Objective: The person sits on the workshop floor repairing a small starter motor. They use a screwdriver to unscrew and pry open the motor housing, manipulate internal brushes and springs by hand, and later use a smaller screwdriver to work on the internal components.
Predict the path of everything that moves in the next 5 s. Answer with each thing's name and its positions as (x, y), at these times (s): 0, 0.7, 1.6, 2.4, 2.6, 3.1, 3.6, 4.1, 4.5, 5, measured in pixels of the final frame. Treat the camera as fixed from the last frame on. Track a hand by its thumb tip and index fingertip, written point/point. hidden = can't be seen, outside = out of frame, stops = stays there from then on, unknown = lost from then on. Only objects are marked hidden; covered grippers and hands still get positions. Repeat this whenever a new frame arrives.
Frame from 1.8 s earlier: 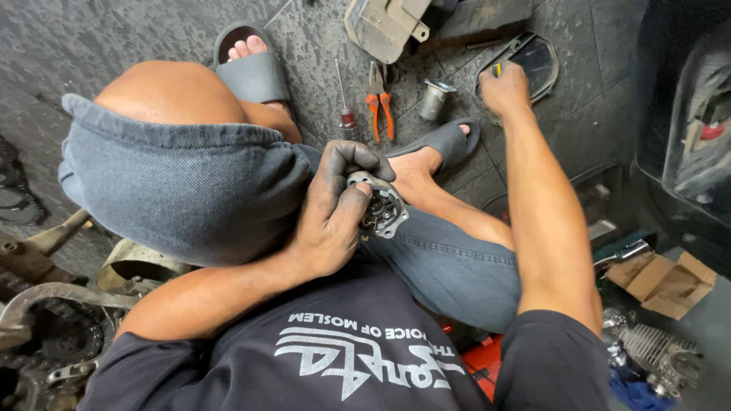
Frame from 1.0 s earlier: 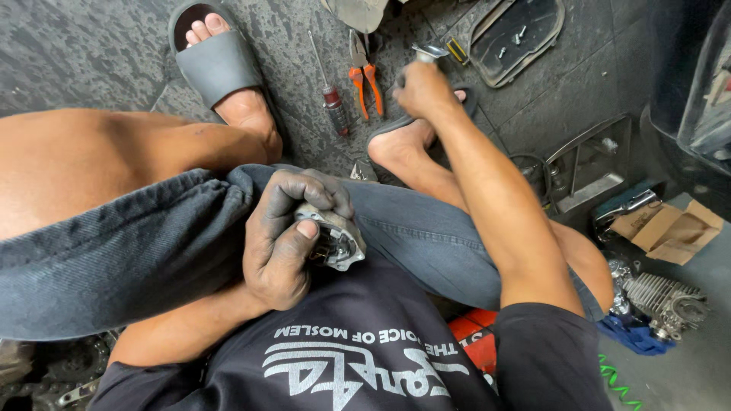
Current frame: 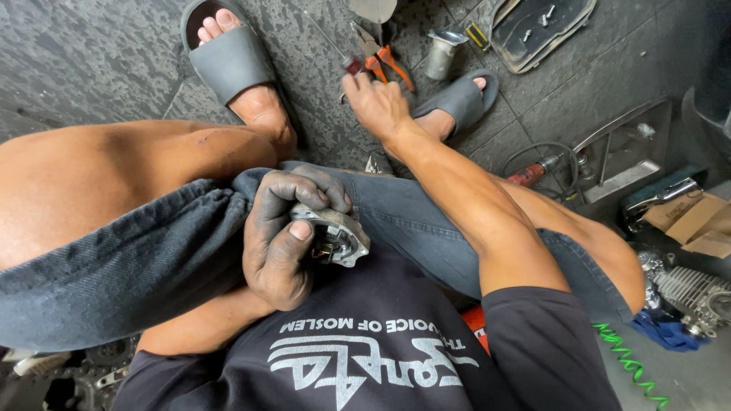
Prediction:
metal starter motor end cap with brush holder: (336, 235) (352, 208) (371, 207) (374, 222) (381, 202) (392, 200) (395, 200) stops
small carbon brush with copper lead: hidden hidden (423, 182) (409, 192) (423, 190) (409, 207) (408, 209) (414, 207) (411, 205) (412, 200)
left hand: (305, 220)/(321, 205) (328, 217)/(339, 168) (401, 215)/(391, 172) (389, 204)/(393, 185) (367, 215)/(374, 156) (380, 234)/(377, 163) (388, 237)/(384, 168) (391, 241)/(389, 173) stops
right hand: (342, 81)/(336, 68) (327, 107)/(331, 100) (441, 189)/(437, 173) (422, 198)/(421, 181) (433, 195)/(437, 184) (418, 207)/(421, 204) (419, 208)/(418, 202) (433, 206)/(427, 196) (423, 202)/(423, 198) (421, 201)/(431, 199)

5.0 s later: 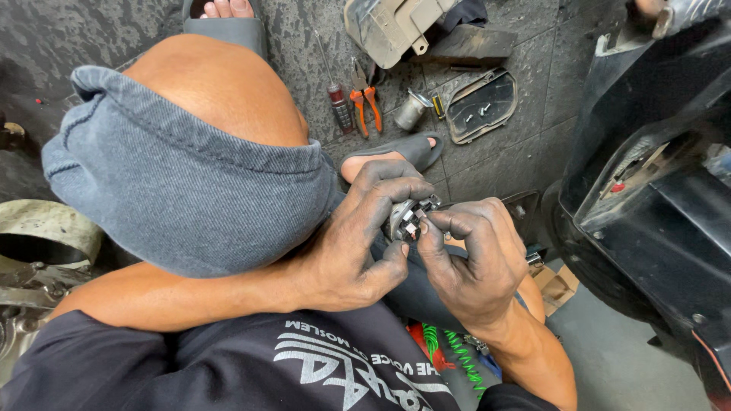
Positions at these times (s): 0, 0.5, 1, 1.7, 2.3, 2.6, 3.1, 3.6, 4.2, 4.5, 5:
small carbon brush with copper lead: (420, 217) hidden hidden hidden hidden hidden hidden hidden hidden hidden (428, 231)
left hand: (397, 248)/(423, 188) (399, 252)/(427, 195) (403, 250)/(427, 186) (418, 245)/(425, 174) (413, 246)/(423, 174) (410, 241)/(416, 165) (405, 241)/(412, 167) (406, 243)/(419, 171) (416, 237)/(421, 175) (409, 230)/(417, 187) (409, 232)/(419, 193)
right hand: (425, 220)/(441, 218) (422, 223)/(440, 223) (427, 226)/(443, 226) (435, 220)/(441, 217) (432, 217)/(437, 220) (433, 218)/(440, 220) (429, 221)/(439, 227) (432, 218)/(445, 226) (430, 221)/(447, 219) (418, 234)/(438, 229) (443, 243)/(451, 230)

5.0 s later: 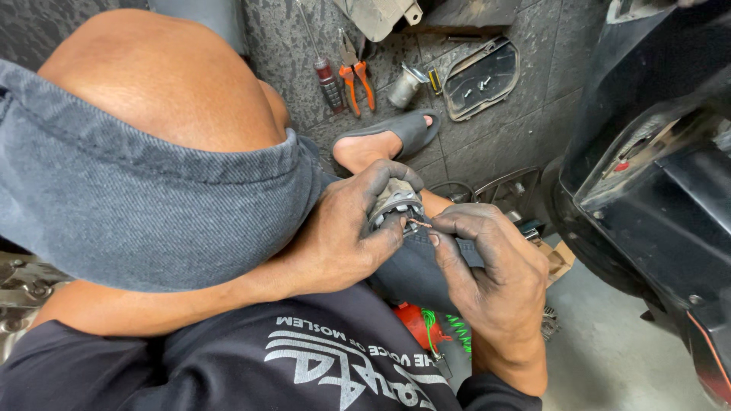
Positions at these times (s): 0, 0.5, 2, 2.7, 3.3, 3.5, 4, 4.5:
right hand: (436, 236)/(444, 223) (436, 218)/(439, 205) (434, 233)/(435, 216) (439, 231)/(436, 218) (440, 231)/(437, 220) (427, 233)/(435, 216) (409, 228)/(426, 214) (431, 230)/(431, 220)

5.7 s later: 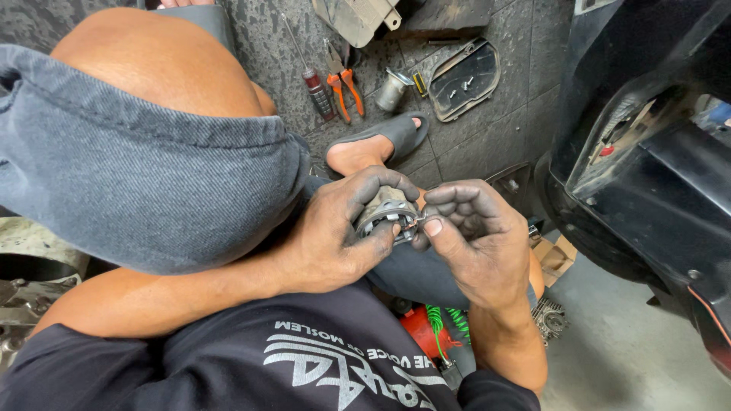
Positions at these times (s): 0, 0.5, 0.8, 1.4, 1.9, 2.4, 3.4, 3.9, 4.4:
left hand: (391, 231)/(407, 195) (390, 232)/(404, 192) (391, 224)/(400, 184) (387, 215)/(391, 178) (384, 217)/(392, 182) (387, 230)/(400, 195) (389, 240)/(409, 210) (388, 238)/(406, 203) (387, 229)/(409, 197)
right hand: (428, 221)/(431, 198) (427, 228)/(429, 213) (418, 229)/(439, 215) (400, 231)/(401, 208) (417, 225)/(434, 201) (423, 225)/(421, 217) (426, 231)/(420, 221) (425, 229)/(430, 216) (423, 214)/(419, 201)

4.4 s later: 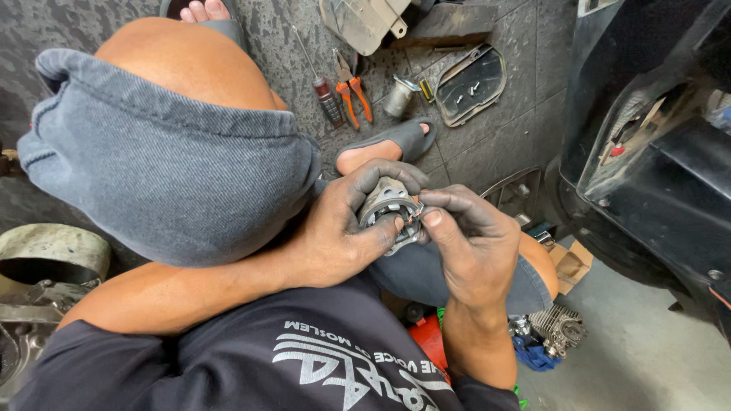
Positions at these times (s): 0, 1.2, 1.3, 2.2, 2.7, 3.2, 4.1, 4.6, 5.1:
metal starter motor end cap with brush holder: (391, 213) (393, 213) (392, 213) (393, 213) (374, 216) (376, 212) (383, 214) (387, 225) (385, 222)
small yellow and black screwdriver: (426, 89) (426, 89) (426, 89) (426, 89) (426, 89) (425, 87) (460, 235) (453, 241) (462, 215)
small carbon brush with copper lead: (417, 213) (415, 217) (414, 218) (414, 218) (391, 217) (395, 212) (405, 216) stops
left hand: (396, 226)/(417, 194) (395, 226)/(410, 194) (396, 226)/(410, 194) (397, 224)/(409, 192) (375, 226)/(387, 195) (378, 220)/(389, 186) (385, 224)/(397, 192) (393, 235)/(404, 200) (390, 232)/(402, 202)
right hand: (431, 212)/(428, 199) (420, 234)/(431, 220) (418, 235)/(431, 225) (416, 233)/(427, 222) (488, 155)/(484, 144) (421, 84)/(435, 66) (420, 215)/(426, 202) (421, 226)/(427, 215) (418, 222)/(440, 221)

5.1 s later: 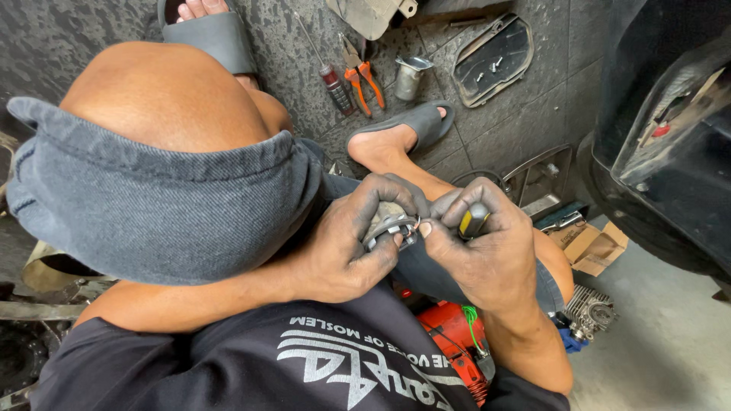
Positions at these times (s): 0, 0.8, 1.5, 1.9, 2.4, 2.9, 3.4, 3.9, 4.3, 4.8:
metal starter motor end cap with brush holder: (391, 227) (395, 230) (395, 224) (389, 222) (395, 225) (399, 215) (393, 212) (391, 215) (392, 216) (386, 211)
small yellow and black screwdriver: (472, 221) (505, 230) (461, 240) (429, 227) (455, 214) (469, 249) (459, 246) (458, 252) (460, 254) (452, 250)
left hand: (396, 238)/(407, 207) (397, 239)/(412, 214) (398, 241)/(405, 211) (411, 247)/(404, 217) (403, 243)/(409, 212) (403, 227)/(411, 198) (394, 226)/(410, 195) (391, 229)/(409, 198) (396, 227)/(410, 198) (391, 222)/(401, 193)
right hand: (425, 226)/(449, 225) (504, 246)/(495, 216) (425, 257)/(441, 224) (402, 256)/(414, 219) (414, 241)/(428, 213) (431, 231)/(444, 222) (415, 234)/(432, 215) (412, 236)/(431, 220) (414, 239)/(433, 219) (405, 234)/(427, 214)

